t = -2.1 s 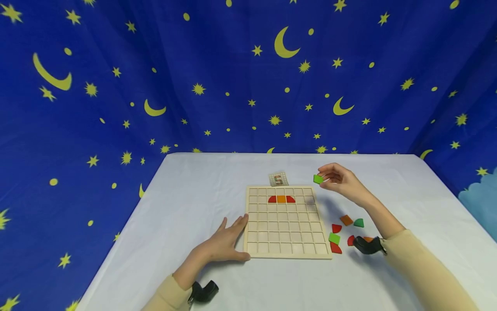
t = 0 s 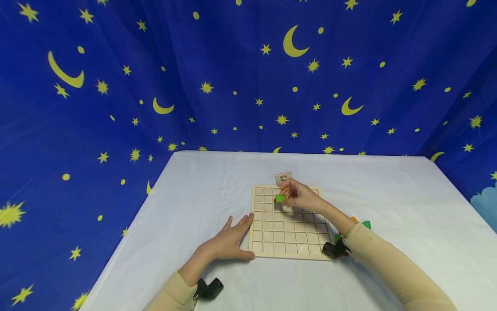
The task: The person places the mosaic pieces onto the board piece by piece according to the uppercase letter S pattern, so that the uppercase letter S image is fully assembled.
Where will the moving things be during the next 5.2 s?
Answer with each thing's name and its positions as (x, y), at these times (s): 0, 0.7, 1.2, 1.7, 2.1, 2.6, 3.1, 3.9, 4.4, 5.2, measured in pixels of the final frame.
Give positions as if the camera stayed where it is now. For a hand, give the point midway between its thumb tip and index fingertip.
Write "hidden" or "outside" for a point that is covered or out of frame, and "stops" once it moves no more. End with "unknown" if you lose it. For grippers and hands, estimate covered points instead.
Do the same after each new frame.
right hand: (280, 197) (277, 203) (277, 204) (278, 194) (295, 177) (342, 181) (370, 199) (369, 223) stops

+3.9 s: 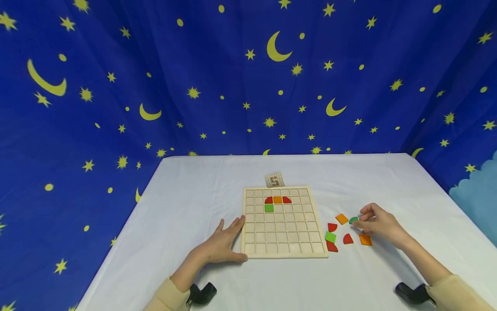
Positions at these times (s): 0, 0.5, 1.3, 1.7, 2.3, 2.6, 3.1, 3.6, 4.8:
dark green quarter-circle tile: (353, 220) (354, 219) (354, 220) (353, 220) (353, 196) (352, 189) (331, 186) (292, 189) (270, 205)
right hand: (355, 219) (352, 221) (353, 220) (353, 220) (356, 195) (356, 187) (334, 184) (296, 188) (271, 203)

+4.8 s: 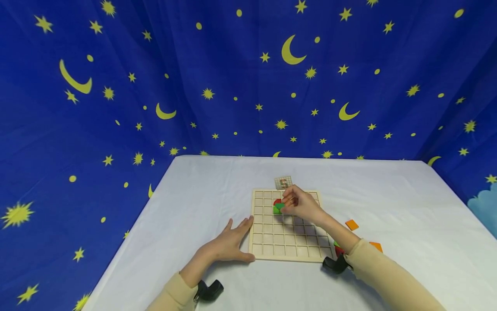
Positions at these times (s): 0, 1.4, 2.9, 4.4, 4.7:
dark green quarter-circle tile: (280, 206) (278, 217) stops
right hand: (280, 205) (277, 218) (319, 181) (352, 213) (350, 216)

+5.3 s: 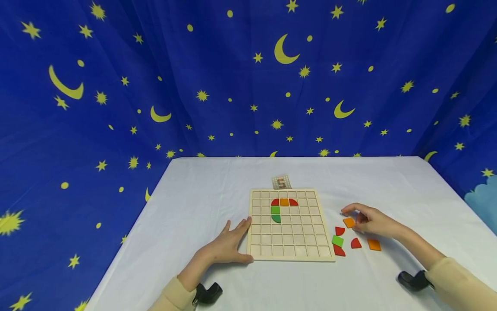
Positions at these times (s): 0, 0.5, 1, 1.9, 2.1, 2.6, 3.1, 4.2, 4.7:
orange square tile: (349, 223) (349, 222) (351, 208) (346, 192) (337, 192) (319, 192) (299, 198) (286, 213) (285, 217)
right hand: (345, 221) (345, 220) (352, 205) (346, 189) (338, 189) (320, 189) (298, 195) (283, 211) (282, 216)

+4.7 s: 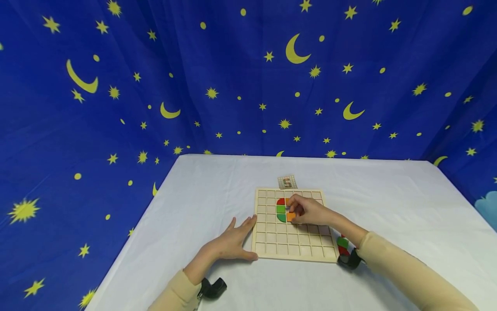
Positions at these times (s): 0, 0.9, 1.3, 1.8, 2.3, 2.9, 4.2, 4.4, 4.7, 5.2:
red quarter-circle tile: (345, 232) (345, 232) (345, 232) (345, 232) (345, 232) (345, 232) (347, 226) (348, 225) (350, 214) (350, 197)
right hand: (288, 215) (290, 205) (305, 190) (343, 191) (349, 207) (348, 227) (343, 224) (344, 223) (348, 212) (349, 198)

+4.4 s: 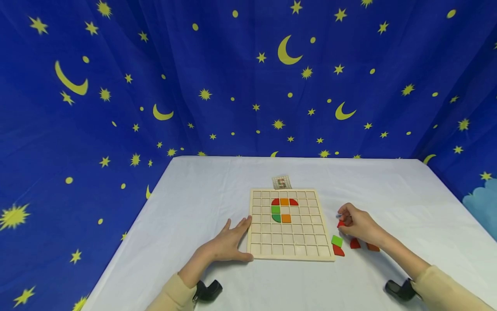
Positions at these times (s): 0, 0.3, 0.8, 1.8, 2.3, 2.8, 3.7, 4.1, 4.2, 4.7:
red quarter-circle tile: (341, 224) (343, 213) (342, 196) (306, 191) (302, 192) (297, 206) (295, 218) stops
right hand: (337, 222) (341, 211) (342, 197) (306, 192) (299, 191) (294, 203) (290, 216) (291, 216) (291, 215) (302, 203)

